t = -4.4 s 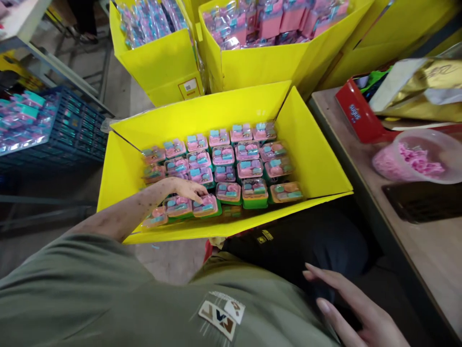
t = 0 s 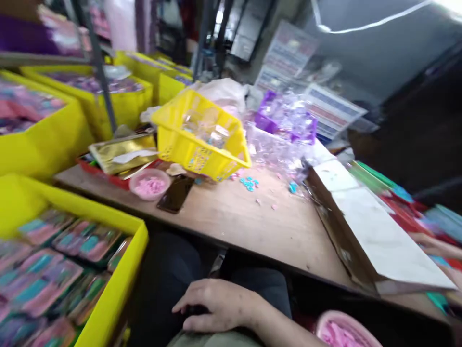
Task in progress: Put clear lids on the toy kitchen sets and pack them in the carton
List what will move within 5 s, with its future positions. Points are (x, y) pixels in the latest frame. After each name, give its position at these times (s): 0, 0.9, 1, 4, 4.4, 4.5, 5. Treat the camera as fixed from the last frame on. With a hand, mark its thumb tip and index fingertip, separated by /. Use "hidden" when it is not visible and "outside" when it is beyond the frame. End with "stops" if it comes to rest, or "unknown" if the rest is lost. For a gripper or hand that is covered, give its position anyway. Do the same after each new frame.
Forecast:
clear plastic lid: hidden hidden hidden hidden hidden (259, 148) (276, 184)
right hand: (183, 337)/(172, 314) (276, 226)/(263, 220) (284, 208)/(274, 203) (266, 204)/(264, 187) (258, 156)/(263, 154) (255, 154)/(263, 151) (283, 195)/(270, 169)

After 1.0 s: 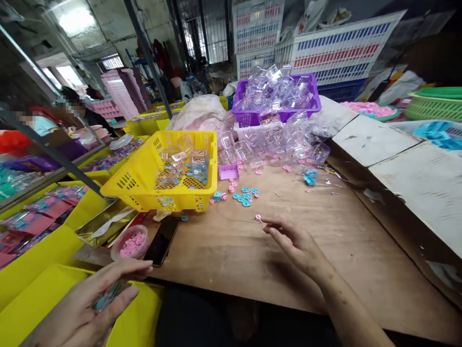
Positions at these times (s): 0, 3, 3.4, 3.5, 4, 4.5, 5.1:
pink and teal toy kitchen set: hidden hidden (231, 258) (233, 261) (228, 254) (224, 254) (220, 257)
clear plastic lid: hidden hidden hidden (241, 153) (221, 216) (206, 250) (199, 254)
right hand: (269, 229)/(260, 223) (245, 231)/(238, 209) (240, 164)/(247, 158) (239, 162)/(248, 155) (226, 231)/(220, 194) (202, 249)/(201, 234) (203, 245)/(192, 237)

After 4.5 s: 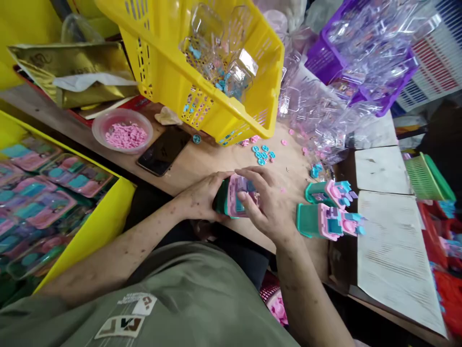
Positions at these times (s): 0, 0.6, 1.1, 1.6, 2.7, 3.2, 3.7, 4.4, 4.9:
pink and teal toy kitchen set: (234, 197) (231, 198) (232, 198) (231, 197) (227, 190) (214, 171) stops
pink and teal toy kitchen set: (321, 221) (321, 221) (321, 221) (321, 221) (321, 221) (309, 227) (266, 210) stops
clear plastic lid: (244, 195) (236, 195) (237, 194) (238, 197) (235, 186) (219, 165) stops
clear plastic lid: hidden hidden hidden hidden hidden hidden hidden (328, 136) (310, 160)
left hand: (229, 219)/(234, 175) (229, 218)/(235, 179) (228, 216)/(234, 183) (227, 218)/(233, 182) (227, 212)/(228, 161) (236, 234)/(258, 228) (258, 225)/(262, 183) (261, 224)/(271, 183) (263, 228)/(265, 184)
right hand: (240, 192)/(235, 175) (238, 188)/(228, 173) (235, 185)/(225, 176) (234, 187)/(224, 178) (258, 173)/(242, 161) (308, 214)/(309, 209) (304, 147)/(306, 146) (323, 131)/(330, 127) unknown

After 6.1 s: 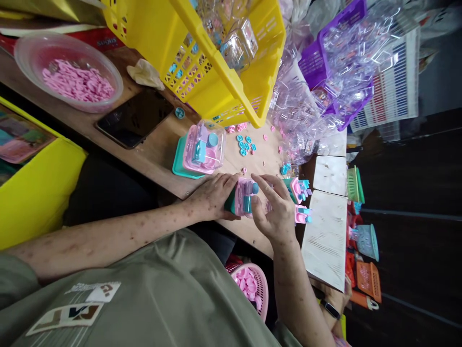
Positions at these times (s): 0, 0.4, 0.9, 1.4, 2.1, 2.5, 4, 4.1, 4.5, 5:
pink and teal toy kitchen set: (243, 198) (242, 198) (244, 199) (242, 192) (227, 162) stops
pink and teal toy kitchen set: (297, 190) (297, 190) (297, 190) (297, 190) (292, 186) (244, 212) stops
clear plastic lid: (249, 196) (250, 197) (250, 199) (247, 191) (232, 157) stops
clear plastic lid: hidden hidden hidden hidden hidden hidden (291, 185) (288, 189) (262, 214) (257, 210)
left hand: (238, 218)/(244, 177) (236, 217)/(243, 179) (236, 221)/(246, 178) (228, 208)/(243, 168) (226, 215)/(245, 194) (225, 234)/(252, 189) (226, 231)/(251, 190) (226, 231)/(251, 187) (228, 229)/(250, 185) (229, 228)/(249, 188)
right hand: (254, 196)/(249, 173) (252, 195)/(247, 176) (257, 195)/(253, 175) (256, 184)/(258, 163) (285, 181)/(298, 171) (266, 179)/(267, 155) (290, 173)/(286, 167) unknown

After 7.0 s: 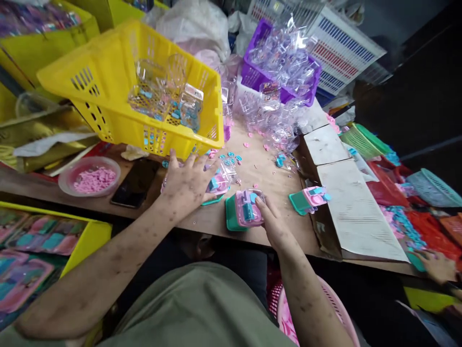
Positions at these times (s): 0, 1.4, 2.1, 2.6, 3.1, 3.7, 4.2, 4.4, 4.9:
pink and teal toy kitchen set: (215, 185) (198, 180) stops
pink and teal toy kitchen set: (243, 210) (232, 191) stops
pink and teal toy kitchen set: (308, 200) (308, 200) (292, 207) (270, 220) (274, 220) stops
clear plastic lid: (170, 179) (163, 173) stops
clear plastic lid: (219, 179) (198, 172) stops
clear plastic lid: (249, 206) (236, 185) stops
clear plastic lid: hidden (315, 165) (344, 199) (313, 226) (290, 215) (282, 218) stops
left hand: (216, 192)/(219, 159) (247, 254)/(252, 249) (287, 223)/(286, 188) (264, 240)/(263, 198) (270, 242)/(269, 200) (270, 241)/(271, 201) (270, 242)/(270, 204) stops
right hand: (255, 197)/(249, 192) (303, 163)/(315, 169) (367, 197)/(345, 195) (315, 232)/(312, 206) (305, 204)/(298, 201) (280, 213)/(273, 200) (279, 218)/(272, 204) stops

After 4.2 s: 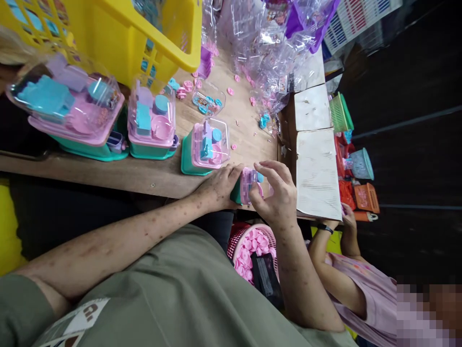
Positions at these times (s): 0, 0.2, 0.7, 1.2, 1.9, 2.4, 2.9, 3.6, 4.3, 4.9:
pink and teal toy kitchen set: (246, 186) (247, 187) (247, 188) (248, 188) (250, 189) (251, 189) (250, 189) (249, 187) (264, 196) (250, 187)
clear plastic lid: (255, 184) (256, 185) (256, 186) (259, 186) (258, 187) (259, 186) (258, 187) (269, 186) (310, 219) (277, 188)
left hand: (239, 205)/(246, 168) (240, 207)/(246, 169) (239, 206)/(246, 170) (239, 207)/(247, 171) (245, 212)/(247, 171) (249, 210)/(246, 172) (251, 212)/(247, 170) (243, 207)/(245, 169) (255, 204)/(249, 170) (246, 209)/(247, 168)
right hand: (255, 184)/(251, 169) (256, 184)/(252, 170) (253, 185)/(248, 171) (257, 185)/(256, 170) (259, 181)/(257, 168) (257, 186)/(253, 169) (254, 185)/(251, 168) (267, 181)/(270, 167) (329, 224)/(319, 206) (288, 169)/(274, 154)

